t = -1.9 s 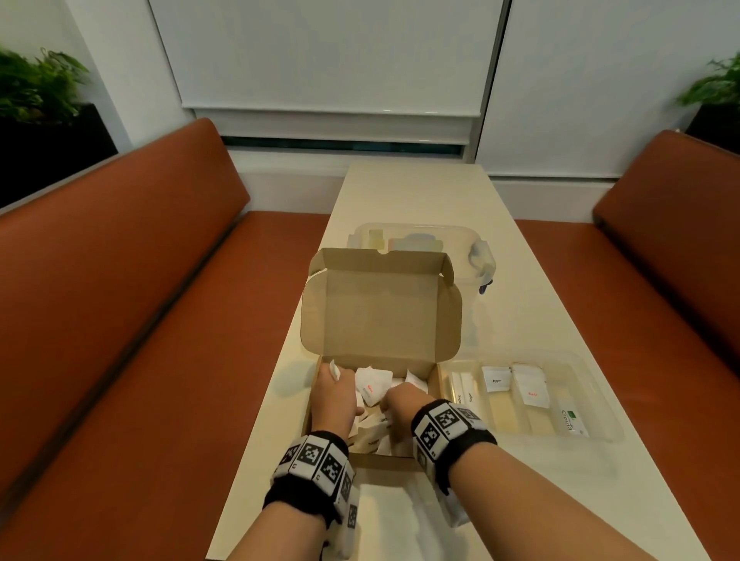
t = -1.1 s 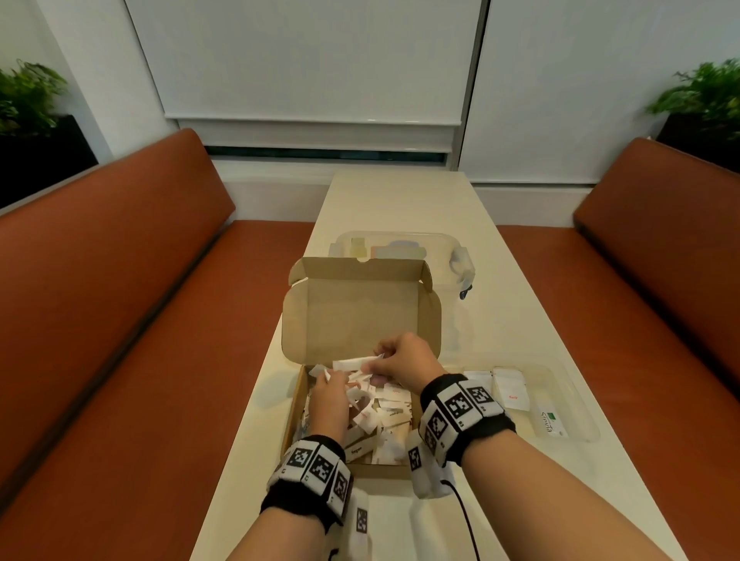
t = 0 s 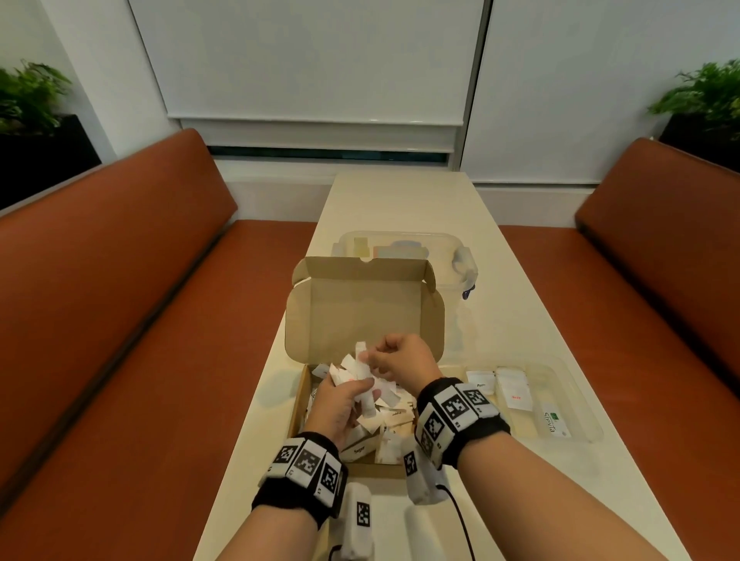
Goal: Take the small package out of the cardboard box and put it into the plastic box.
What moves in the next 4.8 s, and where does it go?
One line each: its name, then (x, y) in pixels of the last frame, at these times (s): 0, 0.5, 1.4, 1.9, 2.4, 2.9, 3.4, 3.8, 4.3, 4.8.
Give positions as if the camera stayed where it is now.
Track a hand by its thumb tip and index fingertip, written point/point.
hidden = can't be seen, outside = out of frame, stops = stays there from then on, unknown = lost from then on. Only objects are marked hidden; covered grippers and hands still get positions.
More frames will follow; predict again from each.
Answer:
bunch of white sachets: (351, 374) (333, 376) (336, 378) (363, 368) (456, 370) (471, 379) (447, 385) (449, 391) (452, 389) (456, 390)
white sachet with red print: hidden hidden hidden hidden hidden (524, 370) (511, 387) (508, 390) (510, 387) hidden
white stick sachet: (364, 379) (340, 397) (344, 400) (375, 383) (462, 390) (481, 392) (458, 401) (461, 407) stops
left hand: (372, 384)/(367, 368) (344, 388)/(348, 381) (347, 371)/(343, 372) (371, 373)/(371, 367) (471, 378)/(465, 363) (482, 377)/(470, 370) (459, 387)/(444, 380) (460, 394)/(450, 383) (461, 395)/(455, 385) (465, 393)/(458, 382)
right hand: (360, 352)/(370, 358) (390, 393)/(387, 386) (384, 368)/(384, 373) (381, 383)/(373, 379) (473, 390)/(471, 362) (528, 373)/(537, 371) (521, 373)/(514, 372) (520, 381)/(514, 378) (525, 381)/(523, 384) (516, 381)/(515, 380)

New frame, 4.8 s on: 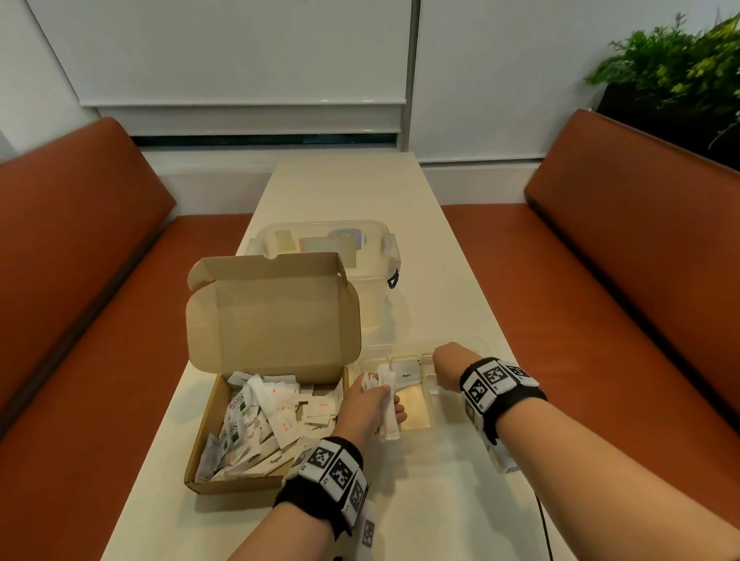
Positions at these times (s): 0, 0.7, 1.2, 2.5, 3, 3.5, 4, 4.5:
bunch of white sachets: (378, 385) (378, 379) (376, 370) (329, 381) (340, 379) (345, 375) (339, 371) (332, 375)
white stick sachet: hidden hidden (401, 408) (372, 391) (371, 394) hidden hidden hidden
white stick sachet: (388, 404) (390, 399) hidden (344, 402) (353, 398) (358, 394) stops
left hand: (386, 388)/(381, 376) (388, 387)/(387, 375) (386, 373)/(389, 369) (339, 398)/(342, 374) (349, 394)/(352, 370) (354, 391)/(356, 367) (347, 387)/(350, 365) (355, 381)/(351, 374)
right hand: (441, 369)/(442, 368) (416, 367)/(420, 372) (390, 401)/(399, 386) (386, 394)/(367, 393) (372, 409)/(370, 384) (372, 397)/(370, 389) (362, 389)/(369, 376) (354, 379)/(360, 375)

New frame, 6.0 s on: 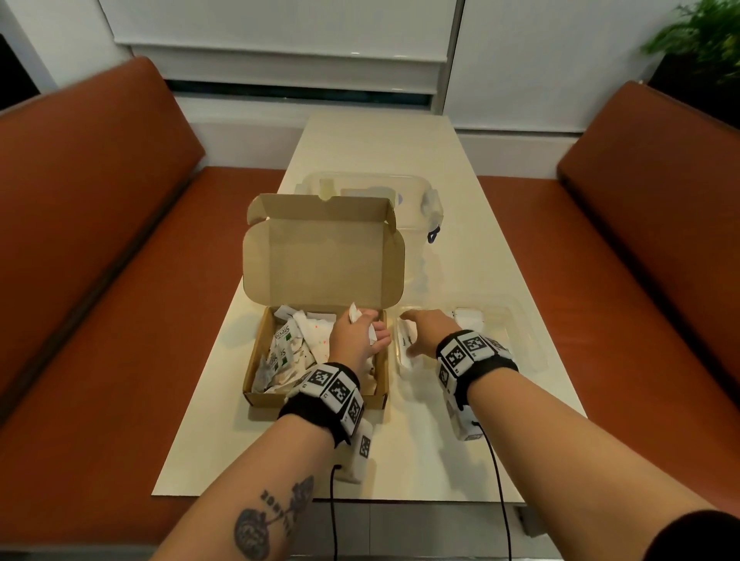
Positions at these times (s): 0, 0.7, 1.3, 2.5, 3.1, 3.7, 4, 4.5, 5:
bunch of white sachets: (362, 322) (361, 322) (372, 319) (392, 318) (402, 326) (400, 330) (400, 330) (401, 330) (393, 321)
white sachet with red print: hidden hidden hidden (424, 324) (469, 314) (471, 328) (468, 330) (467, 330) hidden
left hand: (373, 314)/(376, 314) (374, 316)/(378, 316) (389, 311)/(384, 311) (410, 317)/(399, 307) (418, 331)/(404, 311) (414, 336)/(399, 314) (413, 336)/(398, 314) (415, 338)/(403, 317) (410, 316)/(400, 308)
right hand: (409, 351)/(403, 312) (419, 349)/(417, 333) (402, 312)/(400, 314) (437, 321)/(424, 313) (467, 307)/(469, 302) (484, 318)/(476, 320) (484, 320)/(476, 325) (482, 324)/(474, 321) (417, 336)/(418, 312)

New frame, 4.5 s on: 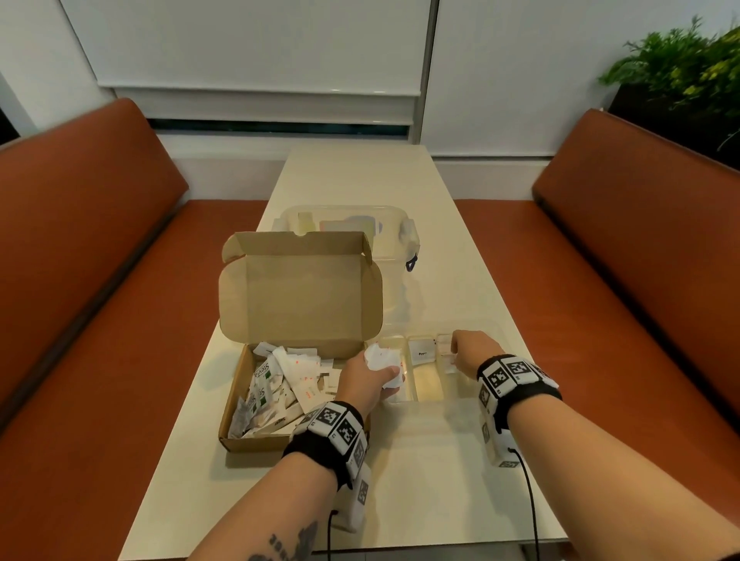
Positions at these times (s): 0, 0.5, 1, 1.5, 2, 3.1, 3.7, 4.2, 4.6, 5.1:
white sachet with red print: hidden (392, 366) (408, 359) (414, 362) (453, 346) (449, 356) (449, 357) (456, 366) hidden hidden
white sachet with red print: hidden hidden hidden hidden hidden hidden hidden hidden (403, 363) (419, 364)
left hand: (396, 370)/(384, 348) (391, 348)/(380, 339) (398, 360)/(384, 340) (402, 354)/(393, 340) (396, 369)/(379, 345) (396, 373)/(391, 358) (398, 374)/(390, 355) (403, 377)/(394, 357) (403, 353)/(397, 345) (408, 357)/(397, 345)
right hand: (464, 352)/(456, 348) (397, 369)/(398, 343) (414, 370)/(413, 351) (414, 343)/(410, 341) (453, 333)/(451, 333) (463, 344)/(457, 349) (460, 347)/(453, 349) (422, 343)/(426, 349) (408, 357)/(416, 353) (415, 350)/(408, 346)

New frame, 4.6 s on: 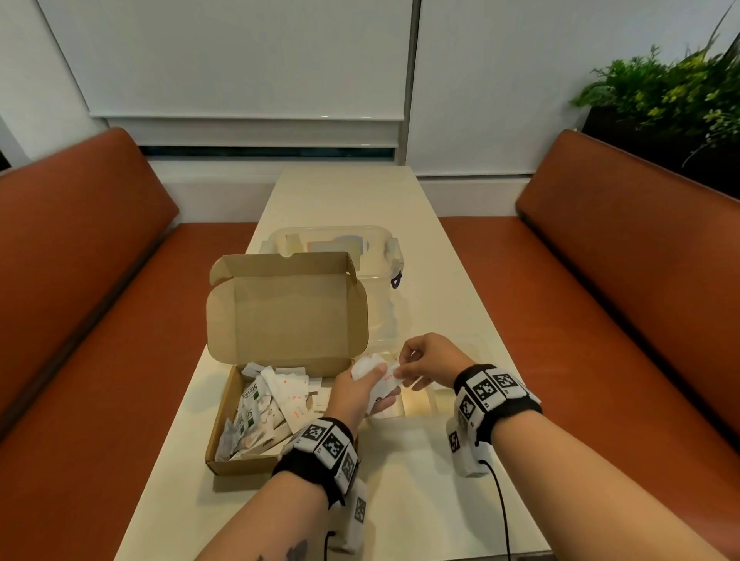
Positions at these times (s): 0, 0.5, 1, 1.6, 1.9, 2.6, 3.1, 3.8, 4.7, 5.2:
bunch of white sachets: (372, 371) (373, 371) (368, 377) (369, 378) (370, 377) (367, 378) (367, 368) (357, 371) stops
white sachet with red print: (388, 379) (405, 380) (445, 363) (434, 365) (434, 367) hidden hidden hidden hidden hidden
white sachet with black print: hidden hidden hidden hidden hidden (390, 390) (393, 378) (407, 369) stops
left hand: (388, 369)/(383, 361) (394, 373)/(383, 361) (382, 380)/(374, 368) (382, 381)/(374, 367) (382, 380)/(372, 364) (390, 393)/(369, 364) (386, 381)/(375, 363) (379, 386)/(371, 372) stops
right hand: (394, 373)/(401, 369) (400, 366)/(393, 362) (450, 350)/(443, 352) (452, 364)/(443, 369) (445, 369)/(442, 371) (388, 381)/(388, 376) (392, 374)/(392, 360) (414, 362)/(411, 363) (417, 367)/(412, 371) (421, 355)/(413, 354)

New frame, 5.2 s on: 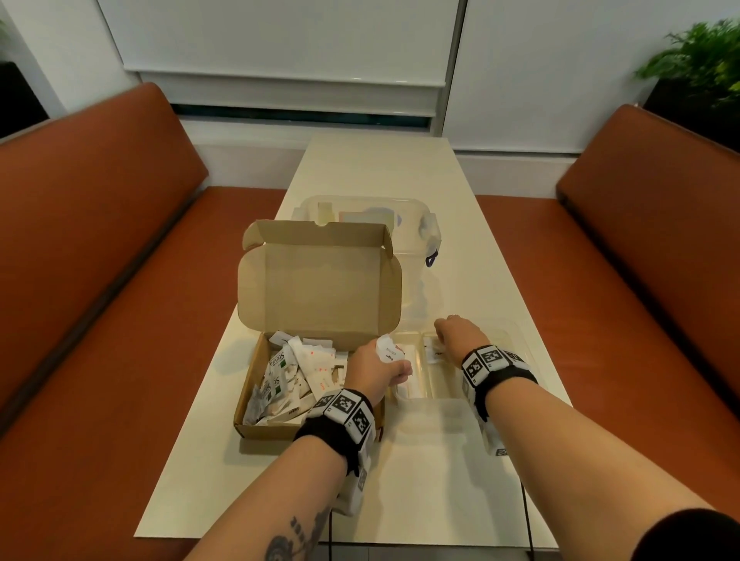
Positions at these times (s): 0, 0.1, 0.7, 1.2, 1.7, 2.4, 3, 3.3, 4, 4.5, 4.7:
left hand: (410, 368)/(401, 352) (410, 368)/(402, 350) (411, 367)/(402, 352) (422, 372)/(418, 360) (416, 365)/(411, 347) (422, 366)/(417, 350) (416, 370)/(408, 358) stops
right hand: (452, 338)/(444, 336) (453, 339)/(444, 340) (446, 337)/(442, 337) (407, 358)/(414, 354) (422, 359)/(424, 340) (433, 351)/(430, 347) (447, 347)/(441, 348) (450, 342)/(443, 348) (444, 350)/(444, 348) (440, 357)/(436, 339) (439, 354)/(436, 344)

